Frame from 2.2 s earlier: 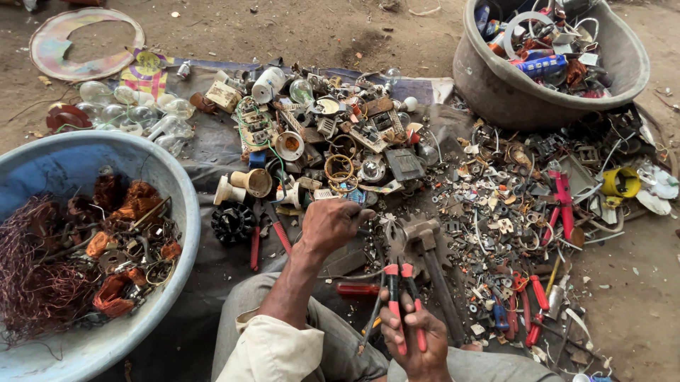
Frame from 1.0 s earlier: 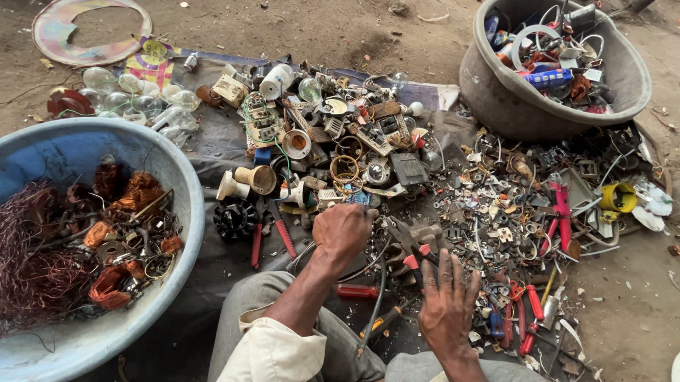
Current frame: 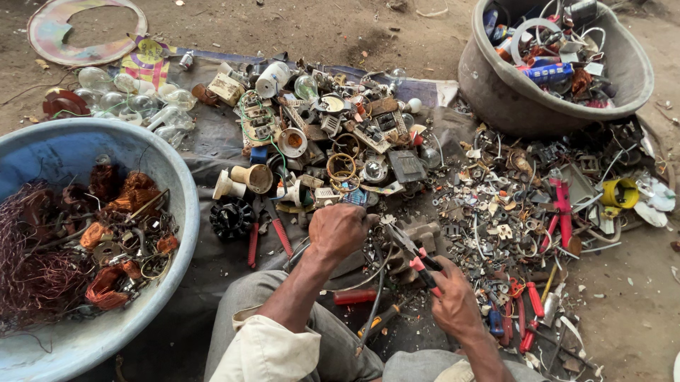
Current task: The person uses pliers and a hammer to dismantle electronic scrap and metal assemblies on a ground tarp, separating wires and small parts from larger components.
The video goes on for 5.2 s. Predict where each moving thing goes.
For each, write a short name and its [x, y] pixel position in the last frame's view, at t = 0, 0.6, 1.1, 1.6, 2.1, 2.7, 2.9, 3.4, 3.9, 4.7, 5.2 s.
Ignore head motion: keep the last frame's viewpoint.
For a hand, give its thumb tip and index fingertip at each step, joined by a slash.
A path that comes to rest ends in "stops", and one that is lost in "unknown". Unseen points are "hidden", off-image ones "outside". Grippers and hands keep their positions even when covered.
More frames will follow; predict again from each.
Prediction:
red and black handled pliers: [416, 258] [411, 266] [412, 263] [431, 255] [387, 302] stops
dark hose with metal end: [380, 271] [381, 270] [380, 273] [376, 266] [375, 266] [373, 275] [373, 277] [375, 273] [369, 241] [381, 227] [384, 243]
thin wire strand: hidden hidden hidden hidden [343, 272] [388, 283] [404, 259] [400, 233] [507, 277] [648, 114] hidden
left hand: [380, 219]/[355, 229] [380, 219]/[357, 226] [378, 220]/[360, 233] [357, 207]/[352, 212] [351, 199]/[335, 217] [362, 231]/[363, 232] [358, 239]/[362, 239] [348, 239]/[360, 235] [335, 207]/[328, 213] [344, 188]/[345, 204] [373, 230]/[376, 240]
right hand: [436, 289]/[424, 272] [420, 311]/[409, 287] [411, 307]/[408, 286] [429, 295]/[429, 276] [418, 258]/[423, 238] [387, 211]/[383, 211] [417, 203]/[409, 205] [474, 205]/[463, 204] [585, 251]/[571, 242] [629, 107]/[650, 88] [449, 285]/[445, 272]

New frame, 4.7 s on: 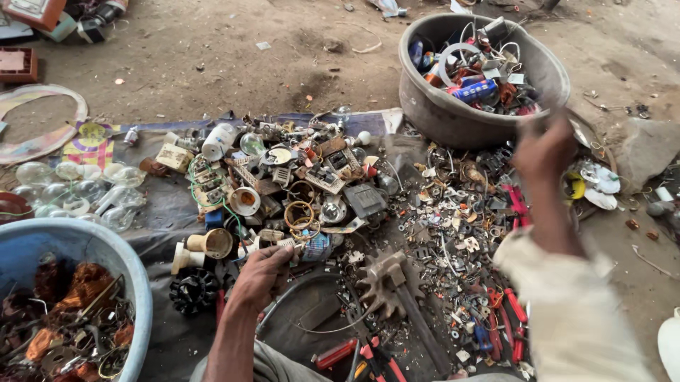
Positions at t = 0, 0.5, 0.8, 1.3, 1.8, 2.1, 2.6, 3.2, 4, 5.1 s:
steel hammer: [409, 303] [409, 303] [409, 303] [406, 299] [406, 299] [401, 299] [401, 299] [403, 289] [412, 298] [419, 294]
dark hose with metal end: [335, 276] [341, 292] [344, 303] [348, 297] [314, 207] [285, 201] [277, 231] [271, 224] [281, 225] [282, 231]
left hand: [290, 245]/[293, 262] [326, 281]/[332, 291] [333, 205]/[346, 207] [329, 266]/[316, 264] [276, 251]/[277, 250] [267, 255]/[269, 260] [277, 253]/[276, 253] [251, 248]/[265, 259] [265, 242]/[281, 257] [270, 242]/[282, 260]
right hand: [527, 118]/[538, 99] [418, 317]/[414, 302] [435, 280]/[434, 269] [399, 316]/[412, 304] [399, 309]/[408, 290] [383, 311]/[379, 293] [388, 304]/[379, 293] [405, 303]/[410, 300] [401, 309]/[404, 319] [416, 320]/[413, 320]

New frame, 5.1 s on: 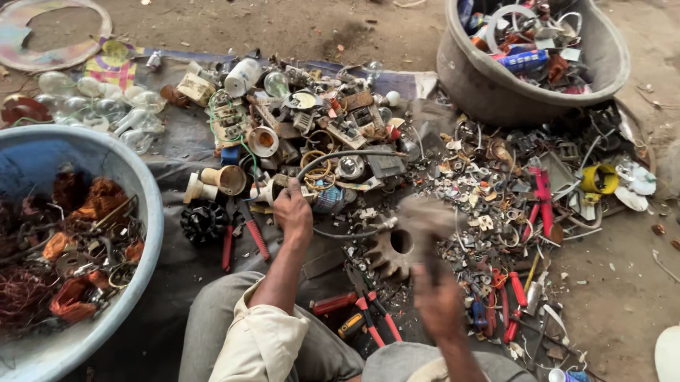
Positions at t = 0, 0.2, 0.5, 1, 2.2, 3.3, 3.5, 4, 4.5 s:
steel hammer: [428, 250] [593, 324] [412, 256] [455, 276] [436, 257] [414, 271] stops
dark hose with metal end: [304, 170] [302, 171] [298, 179] [301, 173] [303, 169] [301, 156] [310, 160] [311, 158] [310, 153]
small metal fitting: hidden hidden hidden hidden hidden [420, 233] [416, 250] [426, 237] [425, 254]
left hand: [291, 178]/[299, 198] [289, 178]/[300, 200] [292, 180]/[299, 191] [290, 180]/[299, 199] [293, 176]/[303, 197] [287, 166]/[291, 186] [295, 165]/[297, 185] stops
right hand: [421, 273]/[417, 274] [482, 280]/[469, 265] [410, 263]/[415, 266] [420, 259]/[421, 261] [430, 262]/[422, 275] [425, 235]/[417, 224] [428, 244]/[420, 240] [441, 234]/[431, 233] [433, 232]/[419, 222]

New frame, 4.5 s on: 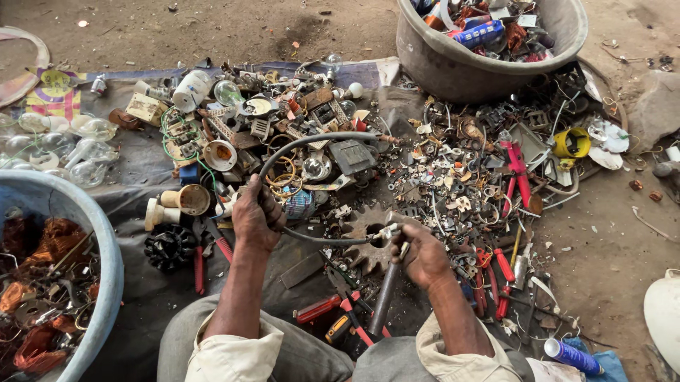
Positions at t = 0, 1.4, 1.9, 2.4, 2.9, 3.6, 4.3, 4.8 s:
dark hose with metal end: [268, 164] [257, 182] [257, 182] [253, 185] [260, 180] [267, 177] [267, 188] [259, 182]
small metal fitting: [404, 250] [372, 247] [368, 248] [383, 241] [395, 248] [410, 242] hidden hidden
left hand: [251, 175]/[261, 195] [370, 251]/[370, 241] [360, 243]/[369, 244] [336, 231]/[341, 227] [325, 225]/[322, 225] [310, 207]/[309, 208] [332, 243]/[337, 241] [324, 238]/[327, 242]
right hand: [409, 227]/[394, 218] [381, 241]/[378, 239] [376, 245]/[369, 248] [396, 242]/[383, 242] [421, 223]/[397, 218] [420, 239]/[399, 225] [508, 131]/[501, 133] [395, 259]/[398, 260]

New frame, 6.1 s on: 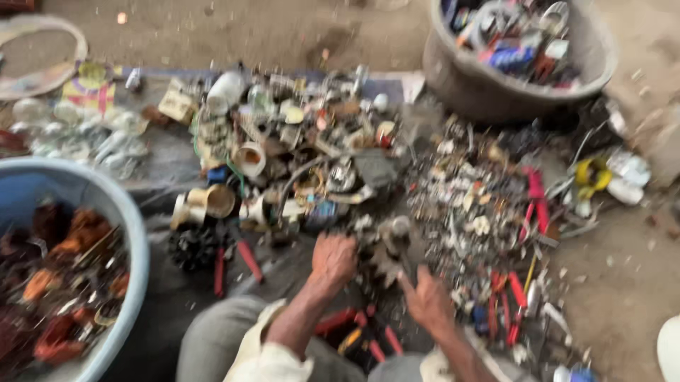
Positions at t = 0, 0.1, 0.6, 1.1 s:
steel hammer: [407, 260] [413, 254] [401, 264] [393, 257]

